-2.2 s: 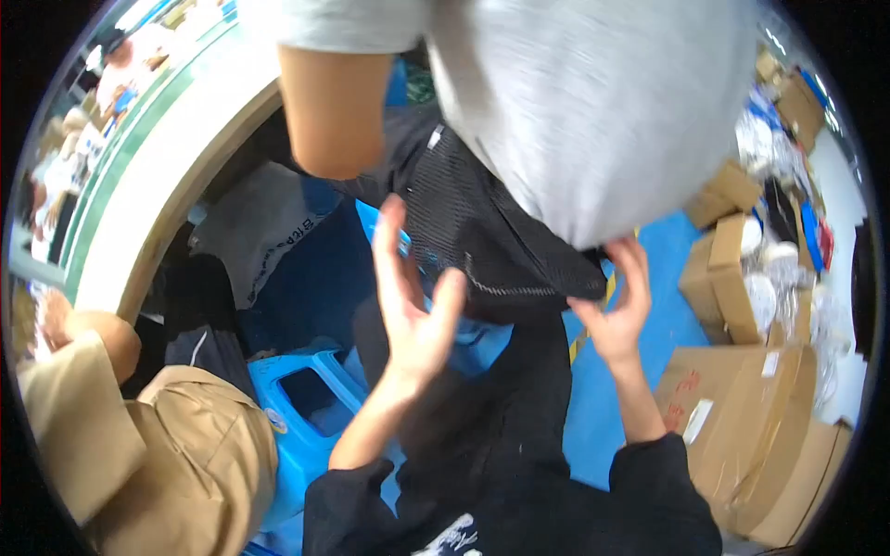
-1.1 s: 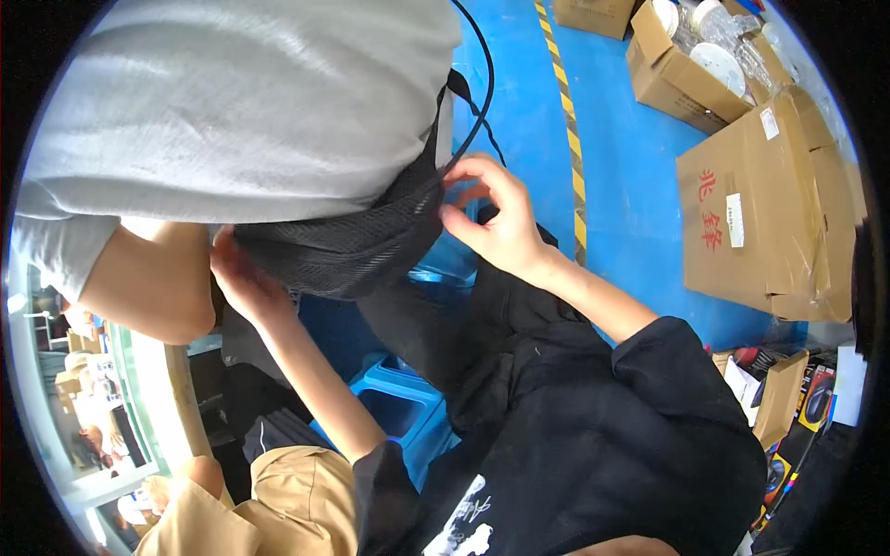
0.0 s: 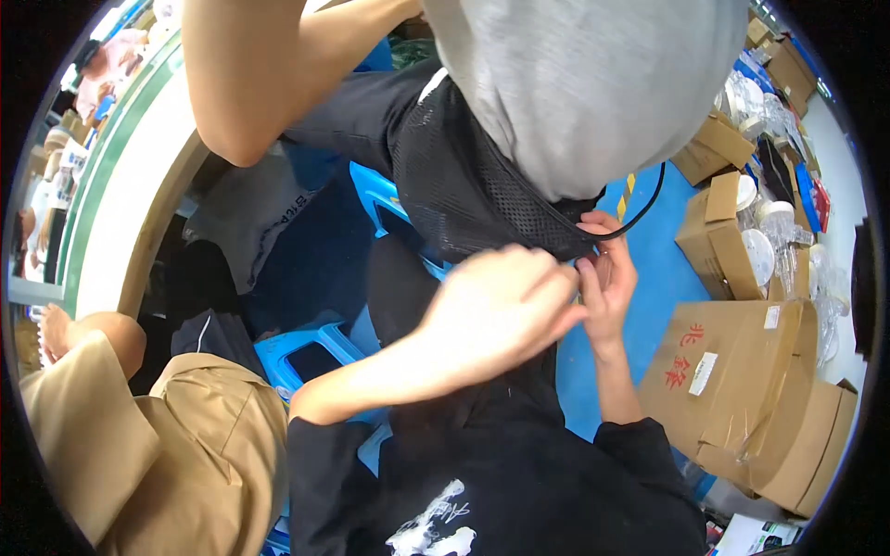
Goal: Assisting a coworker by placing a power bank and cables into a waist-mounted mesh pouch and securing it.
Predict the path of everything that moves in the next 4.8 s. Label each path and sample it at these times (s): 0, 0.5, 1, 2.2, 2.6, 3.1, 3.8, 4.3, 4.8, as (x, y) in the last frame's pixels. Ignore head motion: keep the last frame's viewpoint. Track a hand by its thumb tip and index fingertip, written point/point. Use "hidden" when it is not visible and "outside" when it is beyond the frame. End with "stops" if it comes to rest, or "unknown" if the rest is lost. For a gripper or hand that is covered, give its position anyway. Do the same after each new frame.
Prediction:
black mesh waist pouch: (487, 202) (476, 206) (473, 186) (425, 149) (420, 139) (451, 127) (456, 126) (487, 168) (484, 162)
long black cable: (626, 227) (626, 227) (626, 227) (501, 230) (456, 195) (445, 2) (524, 185) stops
left hand: (553, 310)/(565, 284) (420, 241)/(427, 230) (428, 249)/(429, 238) (422, 180)/(363, 119) (425, 183)/(377, 87) (427, 182)/(384, 115) (447, 222)/(450, 188) (468, 259)/(466, 256) (497, 281)/(518, 273)
right hand: (577, 259)/(582, 227) (551, 275)/(591, 221) (566, 187)/(575, 171) (425, 62)/(390, 58) (400, 54)/(356, 55) (383, 37)/(391, 31) (517, 195)/(512, 147) (482, 248)/(488, 214) (560, 222)/(544, 200)

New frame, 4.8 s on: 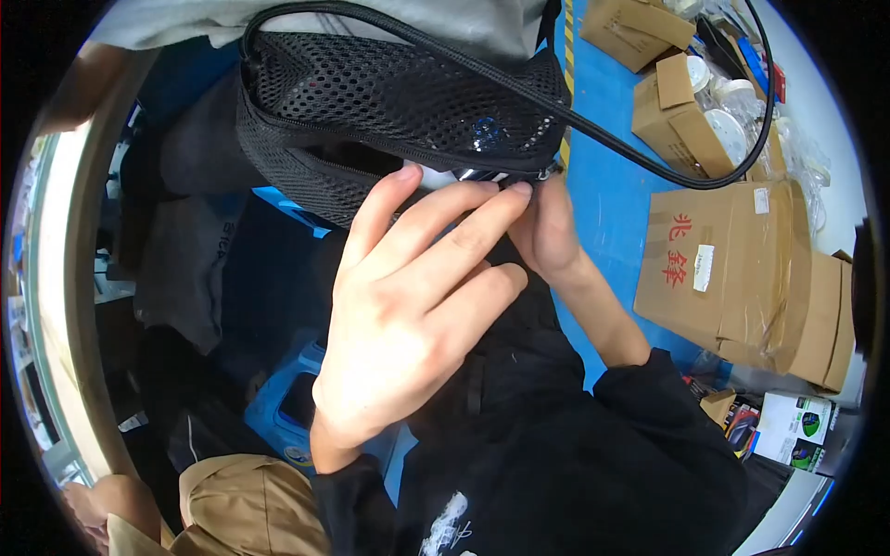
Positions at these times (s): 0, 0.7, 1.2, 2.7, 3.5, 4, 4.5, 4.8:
black mesh waist pouch: (396, 125) (389, 108) (410, 112) (391, 134) (355, 77) (316, 115) (354, 95) (348, 93)
left hand: (471, 292)/(497, 274) (405, 108)/(391, 82) (459, 111)/(443, 105) (352, 98)/(358, 73) unknown
right hand: (522, 167)/(490, 144) (421, 187)/(465, 69) (417, 199)/(464, 100) (337, 207)/(377, 117) (443, 178)/(476, 119) (419, 173)/(441, 111) (472, 164)/(497, 99) (449, 90)/(372, 163)

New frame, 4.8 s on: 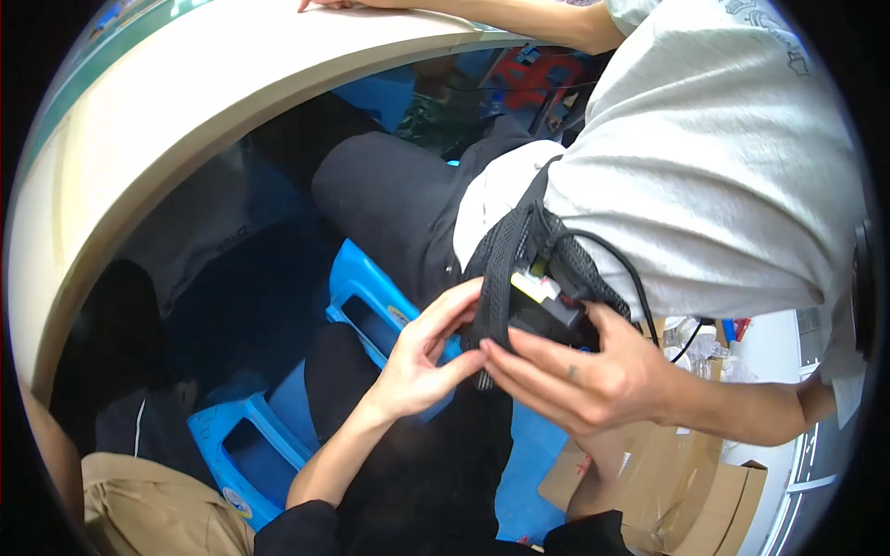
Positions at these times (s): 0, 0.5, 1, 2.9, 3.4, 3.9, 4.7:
black mesh waist pouch: (521, 271) (581, 293) (565, 273) (542, 283) (524, 286) (529, 298) (530, 287)
black box device with yellow label: (549, 309) (614, 358) (634, 352) (726, 350) (770, 382) (726, 407) (595, 435)
black power bank with display: hidden hidden hidden (579, 354) (561, 368) (540, 383) (534, 387)
short white cable: hidden hidden hidden (637, 421) (674, 417) (596, 463) (558, 429)
long black cable: (626, 264) (626, 264) (712, 297) (733, 287) (743, 283) (736, 305) (641, 370)
left hand: (487, 361)/(484, 281) (527, 389)/(546, 325) (494, 356)/(469, 318) (548, 385)/(541, 370) (555, 376)/(553, 365) (497, 400)/(540, 326) (500, 421)/(552, 352)
right hand: (574, 313)/(512, 332) (617, 373)/(572, 399) (594, 477)/(562, 479) (724, 314)/(726, 304) (784, 347)/(780, 331) (742, 367)/(735, 355) (572, 414)/(564, 383)

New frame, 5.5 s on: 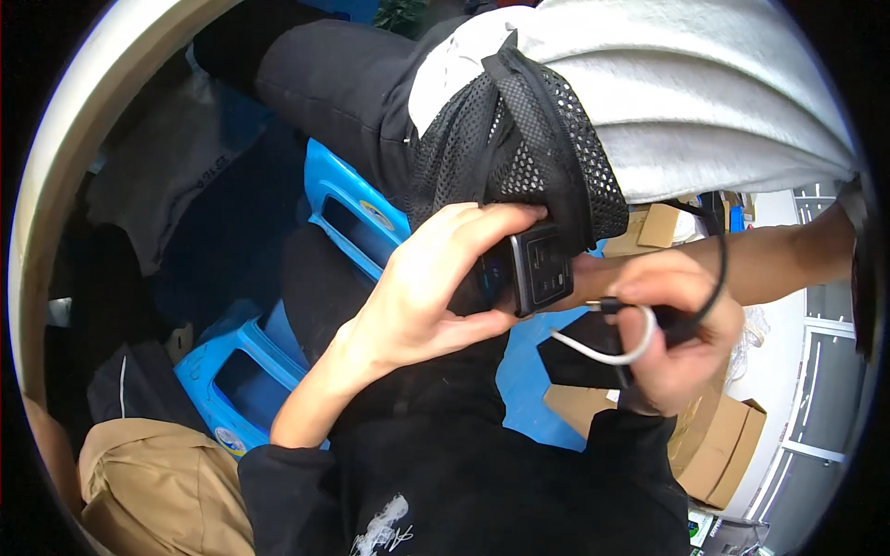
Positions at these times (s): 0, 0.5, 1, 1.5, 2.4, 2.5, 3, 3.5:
black mesh waist pouch: (515, 153) (526, 148) (528, 152) (526, 154) (540, 153) (543, 154) (544, 153) (529, 162)
black box device with yellow label: (591, 354) (577, 335) (617, 332) (613, 321) (599, 324) (601, 326) (602, 327) (612, 330)
black power bank with display: (526, 271) (530, 270) (543, 280) (540, 273) (550, 266) (553, 268) (555, 268) (538, 260)
short white cable: (619, 359) (592, 330) (585, 324) (580, 313) (633, 322) (634, 323) (637, 324) (615, 305)
long black cable: (720, 264) (679, 251) (695, 267) (685, 260) (700, 242) (701, 245) stops
left hand: (516, 310)/(528, 215) (523, 311)/(537, 218) (523, 322)/(553, 220) (527, 317)/(545, 206) (498, 306)/(488, 234) (500, 306)/(489, 235) (500, 307)/(489, 236) (491, 309)/(491, 277)
right hand: (618, 313)/(630, 289) (583, 295)/(593, 274) (591, 307)/(601, 284) (589, 293)/(591, 271) (609, 288)/(624, 267) (612, 289)/(624, 267) (611, 290)/(626, 268) (634, 285)/(632, 270)

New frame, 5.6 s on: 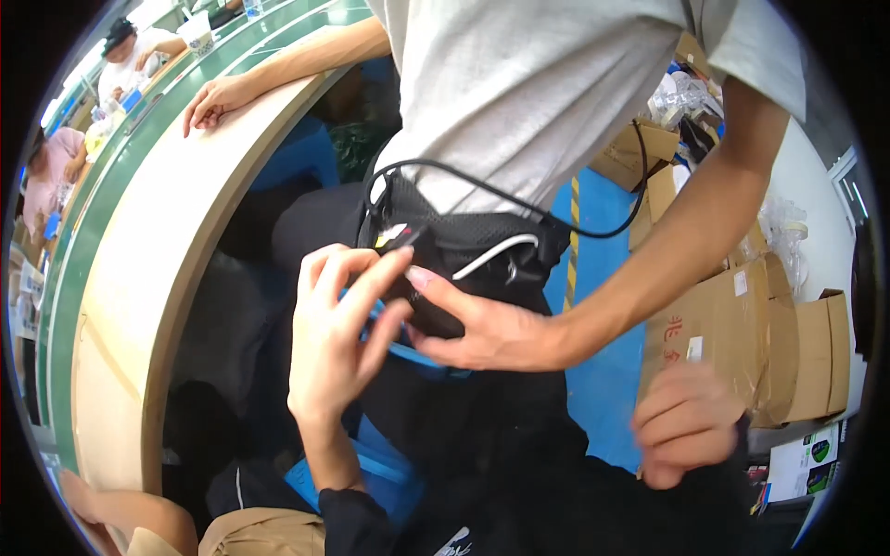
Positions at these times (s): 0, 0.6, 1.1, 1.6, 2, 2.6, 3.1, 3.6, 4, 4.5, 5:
black mesh waist pouch: (473, 257) (492, 253) (490, 239) (494, 252) (495, 232) (486, 247) (484, 244) (495, 257) (512, 257) (496, 262) (452, 246)
black box device with yellow label: (417, 278) (445, 247) (445, 247) (445, 247) (445, 247) (445, 247) (445, 247) hidden hidden hidden hidden
short white cable: (494, 250) (522, 273) (536, 244) (545, 242) (545, 242) (545, 242) (545, 242) hidden hidden hidden hidden
left hand: (389, 308)/(386, 252) (526, 327)/(537, 308) (510, 312)/(532, 266) (495, 280)/(513, 247) (500, 286)/(505, 259) (561, 313)/(569, 289) (549, 296)/(548, 284) (521, 311)/(521, 300) (443, 220)/(434, 226) (423, 208)/(436, 213) (413, 221)/(429, 225)
right hand: (647, 421)/(655, 406) (591, 294)/(586, 307) (609, 253)/(598, 301) (597, 288)/(584, 317) (581, 309)/(575, 324) (567, 308)/(580, 273) (552, 288)/(568, 270) (559, 297)/(571, 281) (562, 293)/(573, 278) (489, 331)/(472, 312) (452, 323)/(429, 309)

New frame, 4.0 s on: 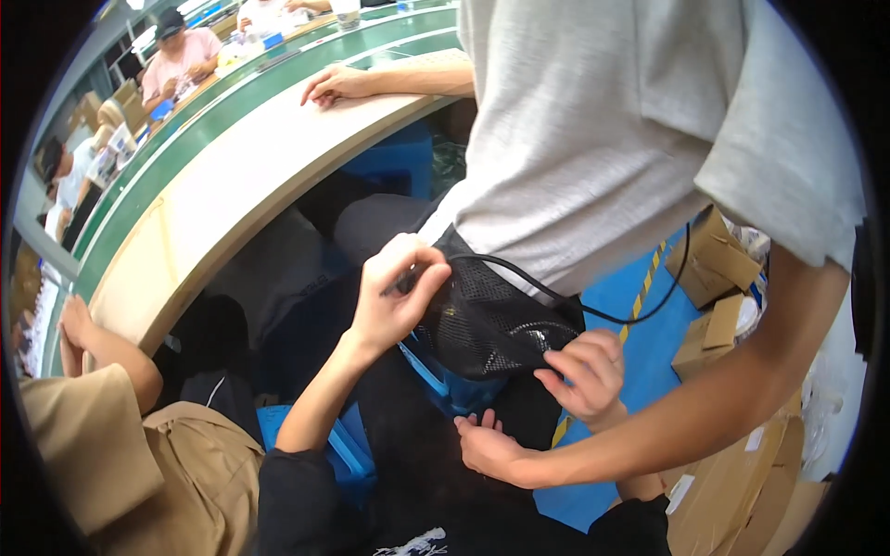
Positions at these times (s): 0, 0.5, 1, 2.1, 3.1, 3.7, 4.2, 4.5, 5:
black mesh waist pouch: (494, 320) (486, 319) (457, 291) hidden (418, 304) hidden hidden hidden hidden
left hand: (448, 267)/(438, 270) (439, 250)/(452, 258) (434, 257)/(449, 266) (393, 193)/(419, 211) (490, 475)/(492, 469) unknown
right hand: (539, 370)/(552, 359) (466, 377)/(458, 355) (442, 358)/(424, 338) (353, 135)/(347, 143) (639, 398)/(634, 409) (547, 416)/(543, 425) (541, 408)/(543, 403) (505, 412)/(504, 419) (541, 437)/(539, 446)

